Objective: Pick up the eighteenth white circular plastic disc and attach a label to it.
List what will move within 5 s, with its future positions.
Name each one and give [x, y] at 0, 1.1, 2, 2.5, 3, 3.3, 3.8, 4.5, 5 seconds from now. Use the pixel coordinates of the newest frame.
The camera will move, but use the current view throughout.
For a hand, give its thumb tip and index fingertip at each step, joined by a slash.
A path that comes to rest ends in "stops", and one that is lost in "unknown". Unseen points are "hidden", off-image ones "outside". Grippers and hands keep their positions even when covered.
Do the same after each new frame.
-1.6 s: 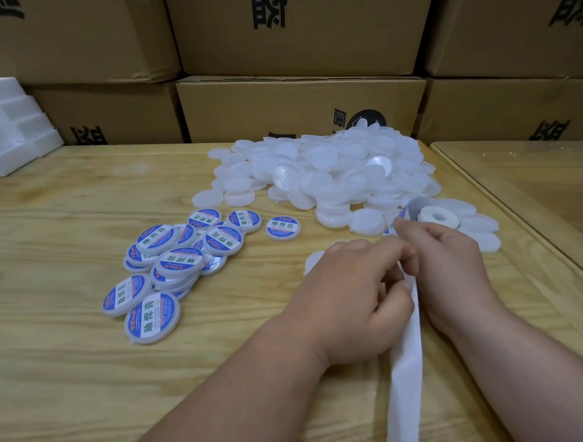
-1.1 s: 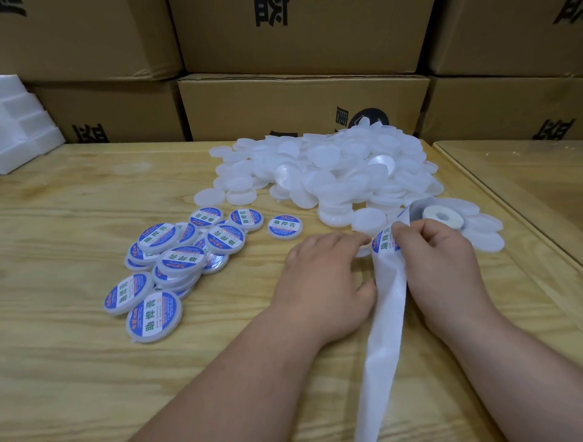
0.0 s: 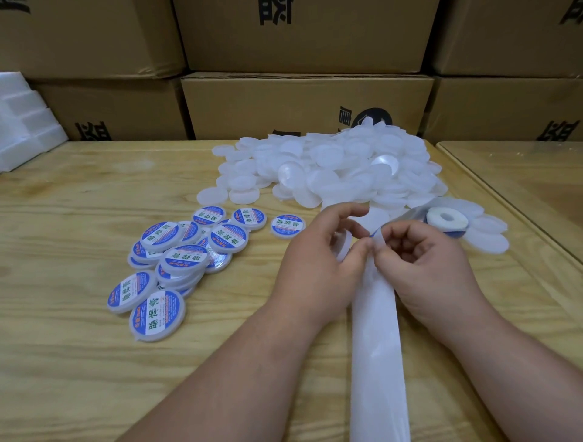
white plastic disc: [343, 244] [317, 234] [319, 229] [322, 233] [328, 232] [328, 233] [323, 227] [326, 222] [288, 210]
round blue label sticker: [376, 236] [356, 236] [369, 218] [330, 230] [333, 231] [333, 232] [325, 226] [328, 222] [288, 209]
left hand: [369, 239]/[370, 209] [331, 235]/[353, 229] [301, 204]/[324, 198] [307, 214]/[330, 204] [327, 205]/[334, 202] [320, 196]/[335, 202] [339, 218]/[334, 198] [338, 217]/[341, 193] [300, 192]/[310, 207]
right hand: [370, 245]/[372, 243] [375, 251]/[366, 231] [413, 217]/[401, 210] [408, 224]/[398, 233] [407, 226]/[398, 234] [405, 225]/[397, 234] [404, 226]/[395, 232] [409, 222]/[390, 225] [419, 223]/[399, 224]

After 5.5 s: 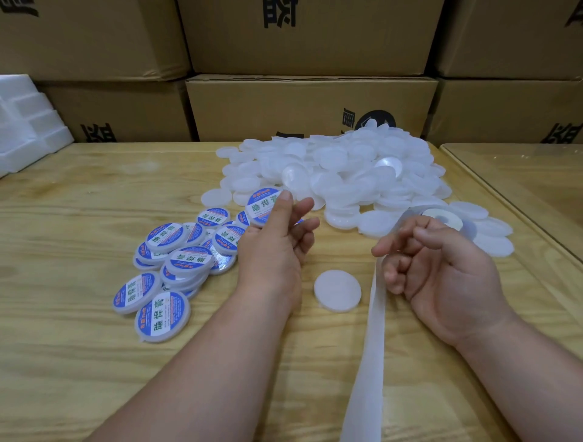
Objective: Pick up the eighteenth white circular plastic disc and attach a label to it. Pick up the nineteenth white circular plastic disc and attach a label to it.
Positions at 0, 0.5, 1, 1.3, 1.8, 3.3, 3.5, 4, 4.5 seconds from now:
white plastic disc: [265, 207] [232, 222] [265, 220] stops
white plastic disc: [337, 290] [337, 290] [349, 284] [355, 280] [352, 266] [347, 248] [352, 254] [361, 264] [356, 255]
label roll with backing strip: [379, 269] [382, 258] [385, 259] [393, 276] [390, 270] [372, 266] [379, 260] [386, 264] [391, 280]
left hand: [292, 192]/[297, 198] [271, 205]/[278, 202] [360, 278]/[371, 234] [367, 283]/[373, 238] [362, 270]/[359, 226] [370, 252]/[375, 220] [369, 261]/[384, 231] [375, 274]/[399, 235] [387, 265]/[386, 240]
right hand: [412, 237]/[404, 239] [401, 240]/[397, 241] [411, 238]/[408, 240] [389, 235]/[386, 223] [394, 232]/[397, 246] [377, 254]/[367, 243] [396, 240]/[396, 219] [394, 220]/[391, 237] [378, 243]/[378, 261]

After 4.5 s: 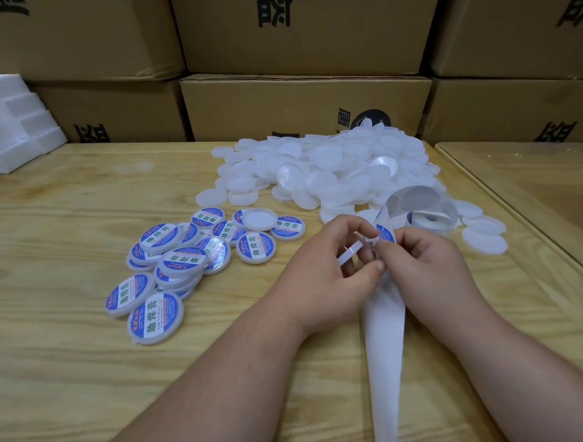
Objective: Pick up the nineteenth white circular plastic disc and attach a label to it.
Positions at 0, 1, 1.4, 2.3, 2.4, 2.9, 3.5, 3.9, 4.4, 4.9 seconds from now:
white plastic disc: [350, 253] [343, 250] [298, 225] [326, 237] [325, 238] [319, 240] [317, 231] [325, 234] [332, 236] [324, 230]
label roll with backing strip: [384, 278] [377, 263] [377, 260] [362, 270] stops
round blue label sticker: [385, 235] [376, 237] [331, 218] [360, 242] [361, 239] [386, 211] [336, 233] [330, 233] [336, 236] [327, 230]
left hand: [381, 264]/[380, 238] [373, 242]/[387, 237] [317, 221]/[326, 198] [346, 241]/[359, 220] [349, 238]/[360, 222] [310, 225]/[323, 213] [303, 209]/[332, 205] [321, 212]/[340, 207] [330, 195]/[350, 205] [337, 211]/[340, 203]
right hand: [373, 241]/[372, 260] [382, 246]/[375, 255] [390, 248]/[393, 260] [379, 246]/[375, 234] [378, 246]/[378, 238] [392, 226]/[396, 229] [403, 225]/[343, 243] [402, 229]/[340, 248] [399, 232]/[341, 251] [400, 230]/[335, 245]

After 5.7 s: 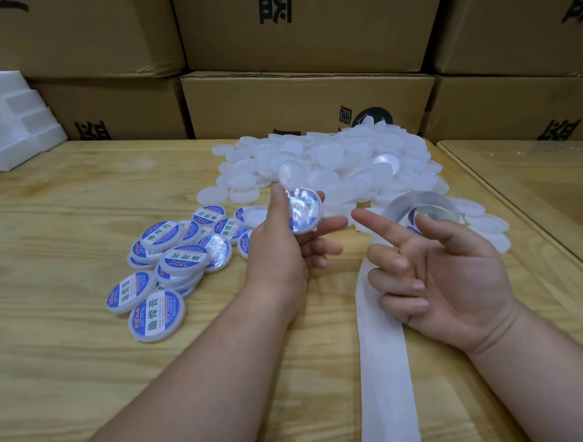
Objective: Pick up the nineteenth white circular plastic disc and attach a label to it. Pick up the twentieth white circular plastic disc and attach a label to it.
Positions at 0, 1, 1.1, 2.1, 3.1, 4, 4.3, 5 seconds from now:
white plastic disc: [302, 211] [223, 241] stops
white plastic disc: hidden hidden hidden [333, 202] [328, 239] [362, 262] [370, 270] [356, 254]
label roll with backing strip: [365, 271] [365, 271] [365, 271] [404, 299] [401, 304] [389, 293] [405, 284] [420, 293]
left hand: [281, 183]/[327, 196] [347, 258]/[351, 202] [346, 254]/[344, 196] [345, 203]/[334, 175] [346, 235]/[345, 212] [403, 266]/[396, 248] [405, 275]/[402, 272] [401, 271]/[389, 249]
right hand: [415, 223]/[351, 215] [416, 224]/[423, 240] [418, 232]/[426, 247] [387, 236]/[381, 217] [388, 261]/[395, 230] [388, 306]/[373, 310] [401, 234]/[395, 265] [402, 267]/[374, 261]

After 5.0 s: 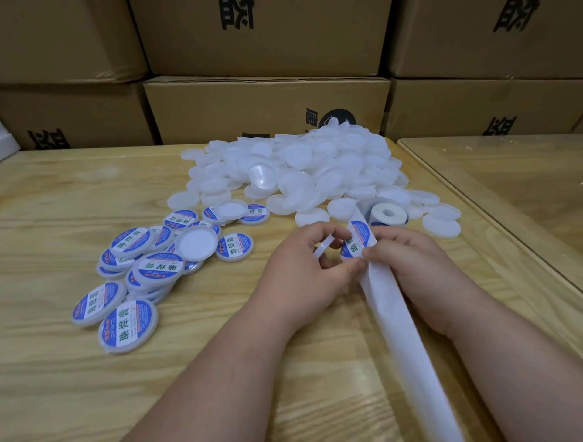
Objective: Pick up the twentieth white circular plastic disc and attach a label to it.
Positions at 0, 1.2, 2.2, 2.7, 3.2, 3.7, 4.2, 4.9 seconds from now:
white plastic disc: [323, 246] [297, 232] [304, 232] [318, 239] [323, 239] [319, 238] [284, 223] [210, 225]
label roll with backing strip: [373, 272] [348, 261] stops
round blue label sticker: [358, 239] [332, 228] [353, 214] [324, 240] [326, 240] [322, 238] [285, 223] [210, 224]
left hand: [363, 258]/[352, 239] [308, 234]/[328, 218] [289, 218]/[309, 207] [310, 228]/[333, 217] [320, 208]/[345, 213] [327, 215]/[336, 216] [286, 196]/[306, 202] [248, 208]/[254, 203]
right hand: [363, 254]/[340, 251] [361, 235]/[364, 226] [371, 225]/[380, 234] [338, 242]/[340, 245] [339, 245]/[328, 252] [339, 241]/[339, 252] [356, 232]/[344, 230] [356, 233]/[347, 233]

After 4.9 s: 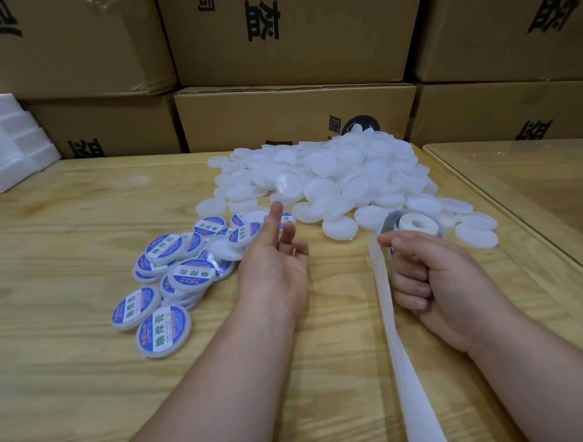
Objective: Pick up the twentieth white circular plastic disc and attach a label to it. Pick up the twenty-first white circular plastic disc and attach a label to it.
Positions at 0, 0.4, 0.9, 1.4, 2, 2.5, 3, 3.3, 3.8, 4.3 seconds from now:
white plastic disc: [245, 234] [281, 239] stops
white plastic disc: hidden hidden hidden hidden [348, 255] [356, 241] [321, 229] [350, 242] [354, 246] [340, 224]
label roll with backing strip: [378, 264] [377, 264] [392, 270] [398, 267] [395, 271] [385, 273] [388, 257] [386, 258] [395, 262] [393, 261]
round blue label sticker: [245, 233] [281, 238] stops
left hand: [277, 217]/[283, 211] [284, 215]/[298, 203] [376, 253]/[355, 199] [362, 223]/[349, 197] [359, 249]/[361, 232] [352, 237]/[354, 231] [335, 225]/[330, 214] [372, 237]/[381, 214] [385, 241]/[388, 235] [351, 222]/[343, 229]
right hand: [389, 243]/[380, 243] [388, 249]/[379, 249] [385, 247]/[379, 245] [406, 232]/[416, 251] [387, 241]/[397, 258] [383, 259]/[379, 255] [396, 268]/[371, 240] [397, 277]/[362, 244] [388, 251]/[380, 246] [396, 259]/[377, 248]

